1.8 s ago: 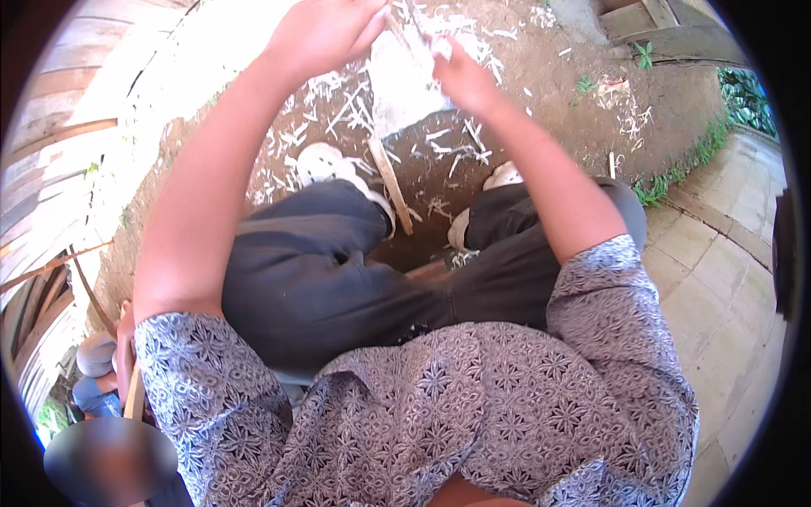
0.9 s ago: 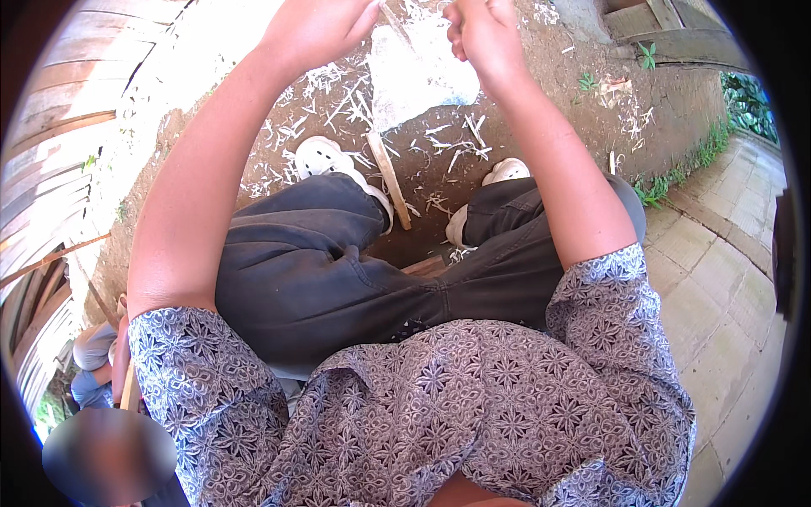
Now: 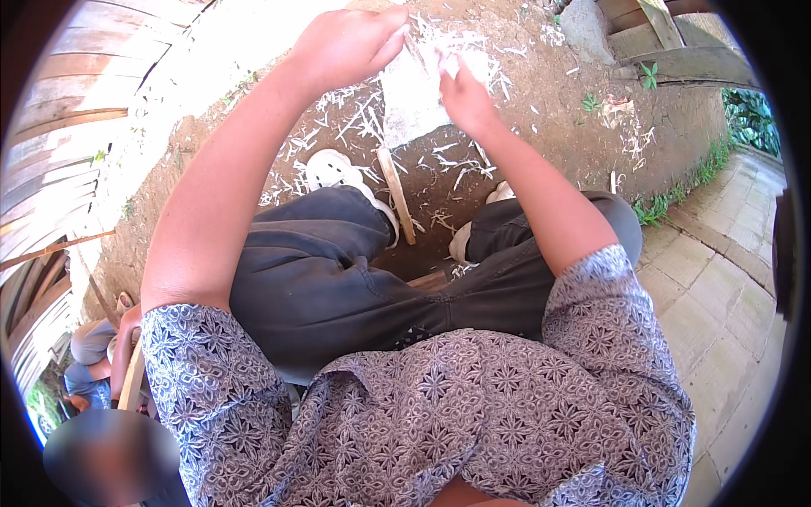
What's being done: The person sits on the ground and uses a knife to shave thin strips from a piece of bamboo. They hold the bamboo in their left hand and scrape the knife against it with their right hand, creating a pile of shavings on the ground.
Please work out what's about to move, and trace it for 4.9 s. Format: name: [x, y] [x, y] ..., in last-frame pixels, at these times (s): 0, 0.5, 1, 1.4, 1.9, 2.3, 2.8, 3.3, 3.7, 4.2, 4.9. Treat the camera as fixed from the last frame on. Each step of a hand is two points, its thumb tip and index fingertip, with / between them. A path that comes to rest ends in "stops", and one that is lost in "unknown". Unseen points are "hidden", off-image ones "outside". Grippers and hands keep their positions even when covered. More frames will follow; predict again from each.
knife with wooden handle: [435, 56] [426, 59] [442, 21] [444, 38] [447, 36] outside [456, 37] [454, 0] [441, 55] [476, 22] [448, 73]
thin bamboo strip: [413, 46] [405, 45] [404, 49] [397, 43] [400, 34] [406, 46] [413, 49] [411, 59] [414, 54] [404, 53] [415, 57]
left hand: [397, 35]/[388, 27] [389, 33]/[379, 27] [389, 34]/[379, 29] [376, 28]/[370, 19] [382, 22]/[376, 20] [387, 23]/[370, 26] [383, 25]/[364, 29] [386, 40]/[372, 40] [389, 38]/[373, 35] stops
right hand: [441, 68]/[442, 54] [441, 72]/[440, 62] [442, 53]/[443, 40] [449, 58]/[446, 47] [455, 58]/[454, 44] [495, 29]/[492, 9] [463, 69]/[466, 61] [469, 54]/[467, 42] [461, 70]/[464, 57] [461, 54]/[465, 47] [452, 77]/[455, 66]

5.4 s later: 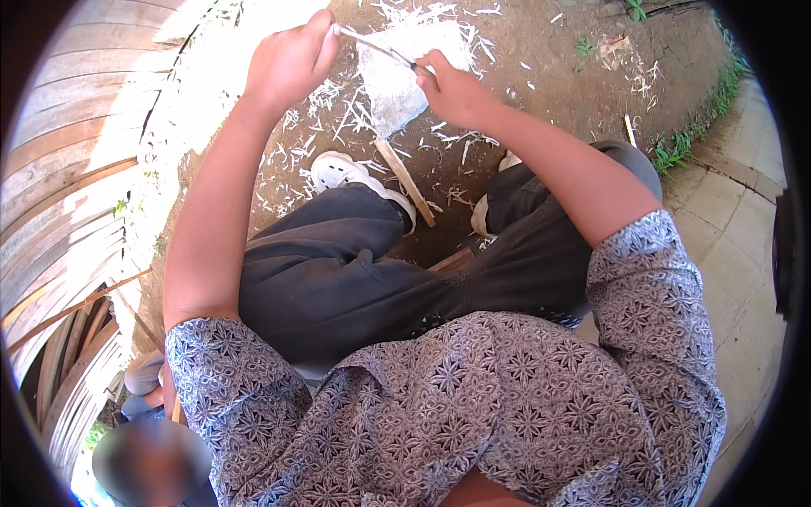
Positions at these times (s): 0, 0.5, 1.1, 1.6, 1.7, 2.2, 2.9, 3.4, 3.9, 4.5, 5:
knife with wooden handle: [405, 61] [403, 9] [396, 23] [400, 10] [395, 55] [405, 12] [390, 33] [397, 15] [391, 50] [394, 54] [390, 32]
thin bamboo strip: [366, 42] [351, 45] [354, 47] [349, 48] [354, 46] [343, 44] [338, 44] [341, 33] [335, 39] [348, 39] [340, 39]
left hand: [324, 34]/[312, 40] [320, 35]/[308, 41] [324, 35]/[313, 42] [318, 34]/[308, 39] [324, 32]/[314, 36] [311, 34]/[300, 39] [317, 29]/[304, 45] [311, 22]/[303, 39] [313, 28]/[306, 38] [325, 25]/[305, 50] [323, 20]/[302, 51]
right hand: [409, 55]/[417, 44] [408, 41]/[412, 40] [417, 50]/[422, 45] [411, 39]/[416, 27] [415, 58]/[421, 44] [412, 38]/[423, 35] [409, 48]/[413, 40] [409, 35]/[411, 19] [410, 55]/[411, 46] [407, 41]/[417, 40] [405, 49]/[413, 47]

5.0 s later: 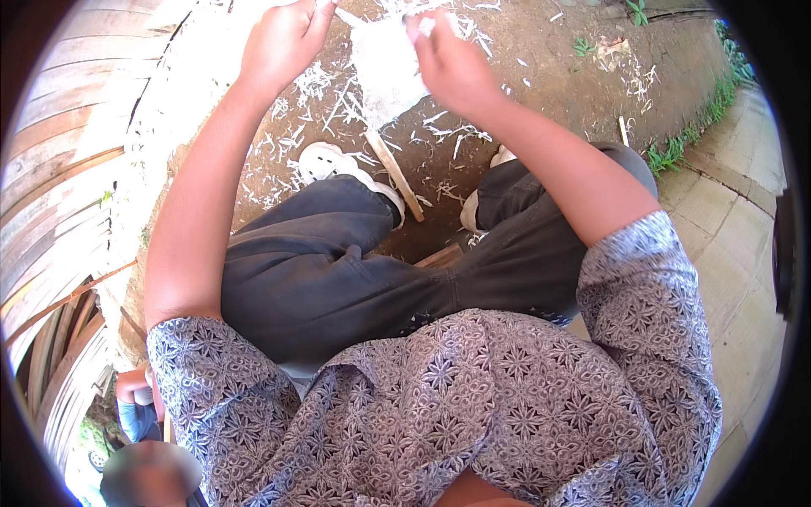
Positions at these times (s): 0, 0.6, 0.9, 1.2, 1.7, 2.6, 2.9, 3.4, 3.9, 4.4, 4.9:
knife with wooden handle: [405, 18] [422, 6] [430, 1] outside outside hidden hidden [409, 9] [404, 23] [413, 42] [430, 64]
left hand: outside/[310, 29] [326, 1]/[309, 28] outside/[313, 28] [330, 1]/[310, 28] outside/[316, 21] outside/[309, 24] outside/[313, 20] outside/[314, 20] outside/[313, 21] outside/[324, 19] outside/[318, 20]
right hand: [419, 37]/[427, 36] [427, 9]/[432, 8] [424, 18]/[432, 14] [431, 18]/[441, 14] [420, 29]/[432, 24] [431, 8]/[440, 8] [432, 16]/[445, 13] [422, 33]/[434, 32] [420, 38]/[427, 24] [423, 48]/[432, 43] [443, 80]/[444, 67]

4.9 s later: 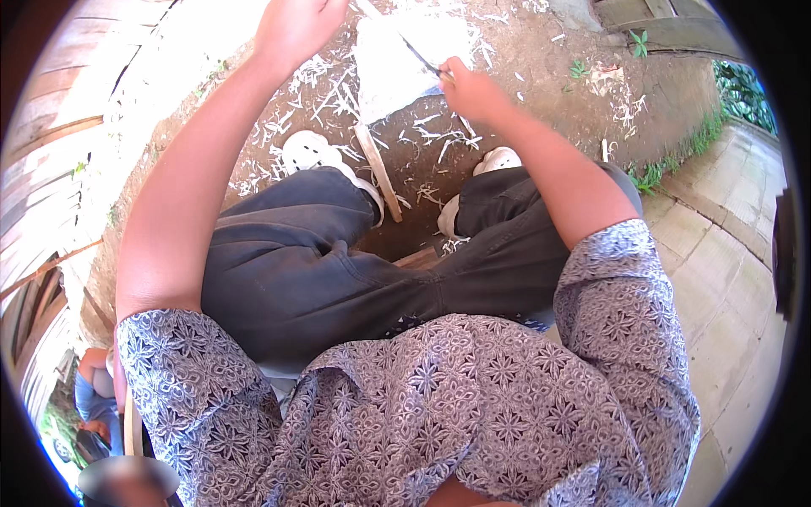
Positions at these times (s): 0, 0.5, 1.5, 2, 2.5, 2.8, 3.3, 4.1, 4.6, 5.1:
knife with wooden handle: [428, 65] [421, 5] [445, 7] [424, 51] outside [420, 8] outside [438, 40] outside [415, 37]
thin bamboo strip: [370, 10] [357, 9] [395, 27] [398, 30] [386, 28] [389, 29] [392, 32] [399, 33] [386, 29] [387, 28]
left hand: outside/[329, 3] outside/[302, 24] [374, 11]/[348, 16] [374, 18]/[356, 17] [369, 19]/[347, 17] [371, 17]/[348, 18] [371, 25]/[363, 17] [372, 24]/[365, 18] [367, 16]/[354, 13] [370, 12]/[358, 12]
right hand: [440, 82]/[442, 69] [435, 39]/[436, 23] [451, 57]/[457, 37] [438, 63]/[445, 45] [434, 35]/[444, 12] [437, 43]/[439, 25] [450, 48]/[453, 24] [441, 62]/[448, 44] [446, 51]/[454, 33] [429, 64]/[437, 45]

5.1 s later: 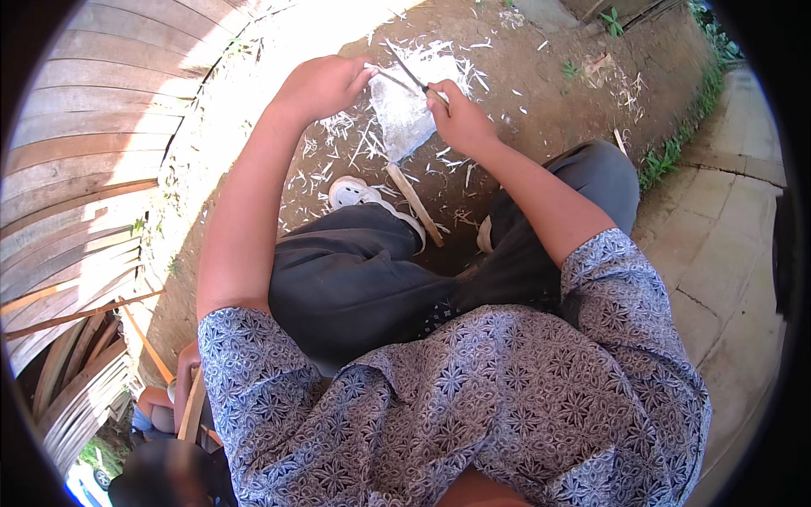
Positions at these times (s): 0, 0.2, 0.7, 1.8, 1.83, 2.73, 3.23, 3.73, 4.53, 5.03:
knife with wooden handle: [416, 80] [427, 91] [414, 61] [428, 83] [434, 97] [425, 84] [412, 61] [431, 87] [417, 57] [438, 105]
left hand: [374, 68]/[366, 69] [377, 67]/[368, 69] [369, 65]/[356, 71] [372, 60]/[356, 68] [374, 60]/[358, 68] [372, 61]/[358, 69] [361, 63]/[346, 71] [363, 54]/[351, 64] [359, 69]/[348, 76] [372, 62]/[358, 69]
right hand: [432, 99]/[436, 82] [440, 106]/[441, 91] [435, 85]/[439, 70] [438, 93]/[442, 80] [441, 103]/[446, 90] [437, 104]/[443, 93] [426, 89]/[430, 72] [438, 105]/[447, 88] [431, 81]/[428, 65] [445, 105]/[442, 94]

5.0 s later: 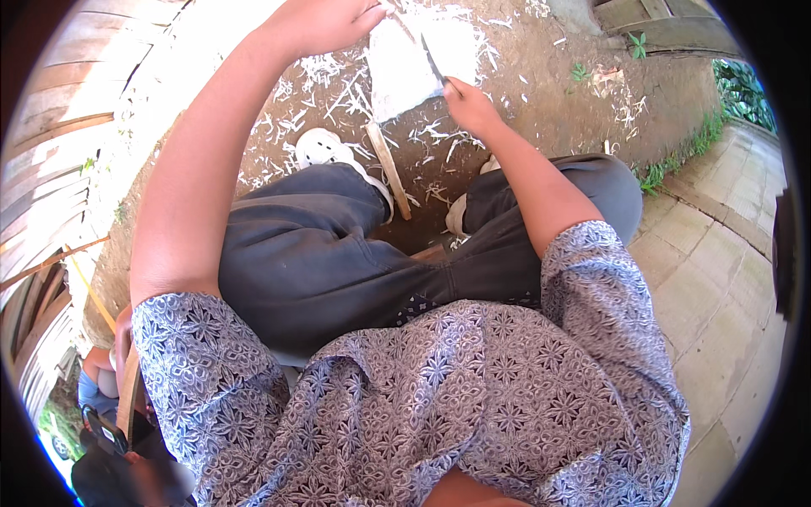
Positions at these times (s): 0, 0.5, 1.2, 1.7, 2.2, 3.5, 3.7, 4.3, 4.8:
knife with wooden handle: [436, 71] [435, 34] [416, 7] [432, 5] [428, 43] outside [435, 63] outside [432, 56]
thin bamboo strip: [402, 25] [387, 9] [373, 11] [381, 10] [397, 17] [378, 11] [388, 12] [374, 14] [387, 13]
left hand: [383, 8]/[361, 14] outside [357, 11]/[339, 21] [366, 9]/[344, 19] [384, 5]/[365, 15] [362, 6]/[347, 18] [374, 6]/[358, 17] [361, 10]/[346, 20] [373, 9]/[362, 18]
right hand: [446, 73]/[443, 61] [441, 65]/[441, 46] [421, 41]/[422, 27] [428, 34]/[433, 13] [429, 69]/[435, 51] [432, 28]/[433, 11] [439, 75]/[441, 62] [428, 31]/[427, 17] [435, 70]/[438, 57]

